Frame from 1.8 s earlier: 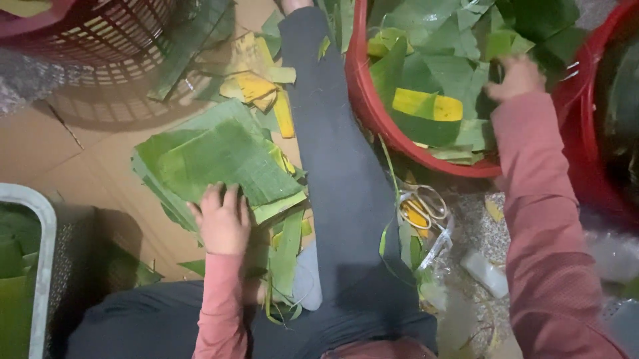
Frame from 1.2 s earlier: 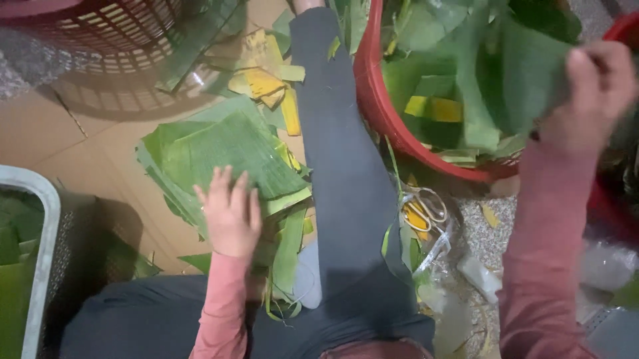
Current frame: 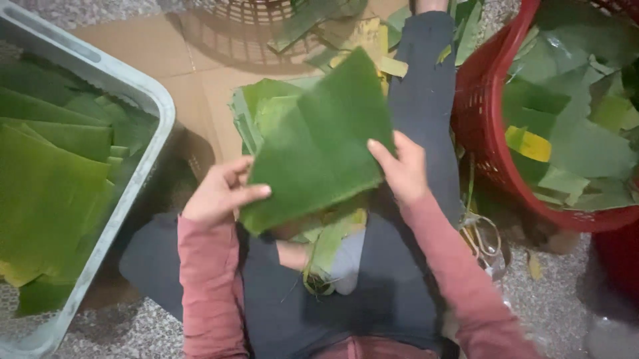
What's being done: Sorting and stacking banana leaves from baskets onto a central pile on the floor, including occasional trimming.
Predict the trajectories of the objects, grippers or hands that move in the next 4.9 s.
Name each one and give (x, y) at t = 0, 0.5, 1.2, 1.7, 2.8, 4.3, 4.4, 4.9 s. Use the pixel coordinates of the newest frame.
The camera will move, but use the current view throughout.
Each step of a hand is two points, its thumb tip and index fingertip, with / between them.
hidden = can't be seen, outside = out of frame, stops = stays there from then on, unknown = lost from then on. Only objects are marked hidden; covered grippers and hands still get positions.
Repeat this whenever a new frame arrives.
large dark green leaf piece: (321, 145) (293, 129) (309, 117) (311, 123) (351, 131) (351, 131) (351, 131) hidden
small triangular dark leaf scrap: hidden hidden hidden hidden (232, 237) (356, 201) (378, 195) (382, 130)
light green square leaf sheet: (48, 199) (48, 199) (48, 199) (48, 199) (48, 199) (246, 121) (292, 148) (304, 153)
left hand: (269, 196)/(270, 163) (254, 160)/(248, 157) (269, 171)/(261, 163) (331, 247)/(328, 256) (203, 213)/(214, 214) (313, 175)/(321, 190) (355, 187)/(351, 192) (363, 194)/(362, 197)
right hand: (372, 143)/(371, 139) (337, 128)/(336, 108) (281, 165)/(268, 139) (282, 165)/(267, 143) (314, 313)/(323, 308) (362, 208)/(359, 212) (386, 201)/(377, 199) (391, 138)/(398, 135)

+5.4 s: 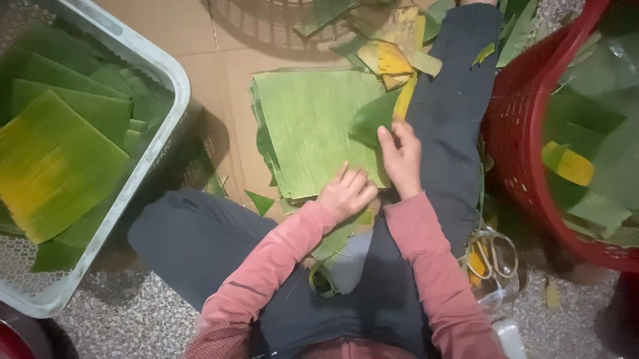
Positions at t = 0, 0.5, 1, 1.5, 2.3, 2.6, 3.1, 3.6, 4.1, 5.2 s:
small triangular dark leaf scrap: (374, 120) (356, 131) stops
light green square leaf sheet: (319, 132) (330, 122) stops
small rectangular green leaf piece: hidden (580, 131) (557, 133) (431, 229) (405, 307) (403, 309) (388, 280) (380, 285) (375, 284) (318, 122)
left hand: (373, 183)/(369, 184) (353, 180)/(347, 177) (362, 194)/(363, 192) (402, 256)/(405, 249) (384, 259)/(398, 248) (369, 250)/(395, 246) (372, 254)/(381, 243) (359, 253)/(375, 232) (373, 254)/(378, 256) (329, 154)/(330, 125)
right hand: (383, 128)/(379, 133) (407, 161)/(428, 141) (578, 153)/(582, 104) (452, 266)/(453, 258) (413, 271)/(409, 273) (415, 266)/(405, 264) (411, 260)/(403, 245) (411, 259)/(400, 279) (386, 270)/(382, 246) (375, 184)/(360, 165)

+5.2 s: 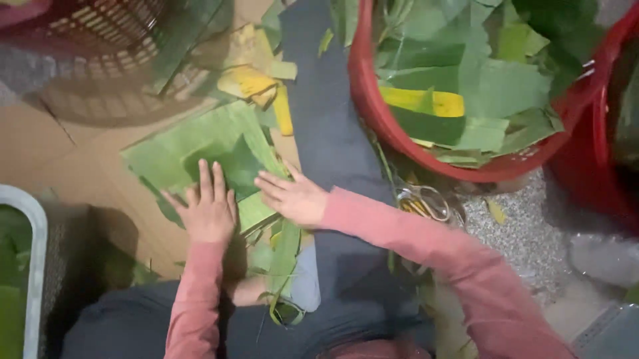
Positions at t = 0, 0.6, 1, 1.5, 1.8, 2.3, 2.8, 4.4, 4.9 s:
rounded triangular green leaf piece: (514, 90) (510, 83) (494, 23) (205, 215) (227, 190) (187, 189) (206, 171) (237, 163) (237, 163)
left hand: (230, 193)/(217, 166) (229, 191)/(218, 167) (228, 200)/(217, 173) (252, 197)/(233, 171) (216, 209)/(208, 170) (222, 187)/(191, 169) (188, 199)/(176, 189) (244, 203)/(238, 175) (246, 204)/(238, 175)
right hand: (280, 201)/(257, 191) (474, 67)/(477, 56) outside (228, 187)/(195, 164) (241, 169)/(228, 132) (215, 167)/(201, 139) (214, 191)/(194, 170) unknown

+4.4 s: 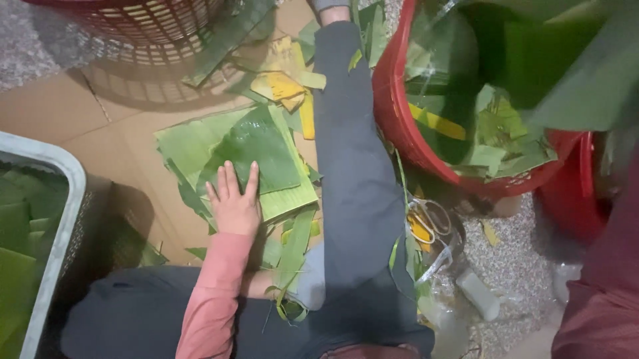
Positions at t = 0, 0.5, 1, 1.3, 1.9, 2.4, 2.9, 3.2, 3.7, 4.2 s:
dark green ribbed leaf piece: hidden hidden hidden hidden (518, 87) (520, 53) (184, 170) (200, 152) (220, 166) (231, 160)
left hand: (255, 194)/(255, 165) (257, 195)/(255, 166) (255, 195)/(257, 166) (255, 198)/(255, 167) (256, 199)/(256, 168) (256, 200)/(255, 167) (251, 199)/(257, 187) (247, 198)/(254, 182) (248, 201)/(233, 175) (252, 203)/(231, 181)

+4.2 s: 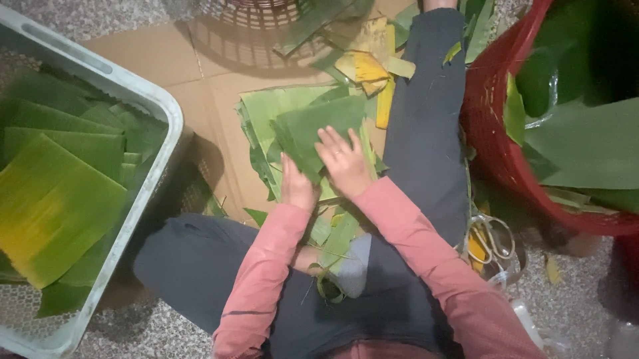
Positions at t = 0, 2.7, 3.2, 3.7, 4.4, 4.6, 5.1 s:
dark green ribbed leaf piece: (318, 130) (307, 109) stops
long green leaf strip: hidden outside (451, 234) (454, 230) (493, 225) stops
glossy pointed green leaf piece: hidden hidden hidden hidden (359, 327) (350, 217) (304, 143)
left hand: (312, 178)/(299, 152) (474, 249)/(507, 225) (341, 243)/(339, 249) (333, 262)/(331, 267) (333, 301)/(327, 312) (299, 240)/(304, 212) (262, 152)/(259, 150)

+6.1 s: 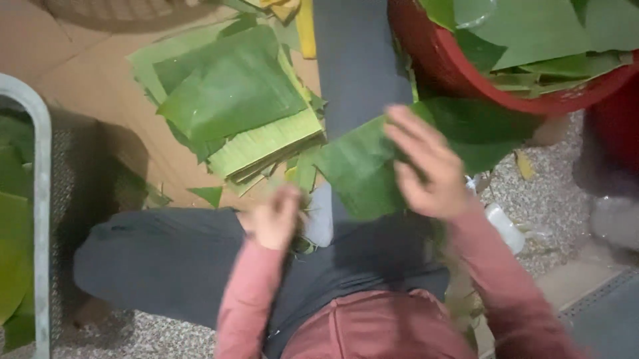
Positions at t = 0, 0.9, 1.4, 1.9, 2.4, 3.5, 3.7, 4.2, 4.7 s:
long green leaf strip: (434, 150) (410, 165) (441, 157) (484, 140) stops
glossy squarish green leaf piece: hidden hidden hidden (391, 167) (353, 122) (234, 98) (229, 102) (224, 105) (224, 105)
yellow and green leaf sheet: (14, 254) (14, 254) (14, 254) (14, 254) (14, 254) (14, 254) (14, 254) outside outside
left hand: (294, 192)/(295, 197) (319, 209)/(314, 211) (396, 184)/(407, 154) (388, 162)/(377, 123) (325, 140)/(313, 128) (222, 124)/(168, 127) (213, 130)/(169, 132) (6, 210)/outside outside
right hand: (391, 162)/(379, 127) (450, 182)/(432, 162) (465, 191)/(454, 162) (474, 195)/(496, 164) (422, 208)/(462, 149) (275, 86)/(280, 61) (268, 93)/(271, 68) (299, 64)/(294, 51) (299, 64)/(292, 54)

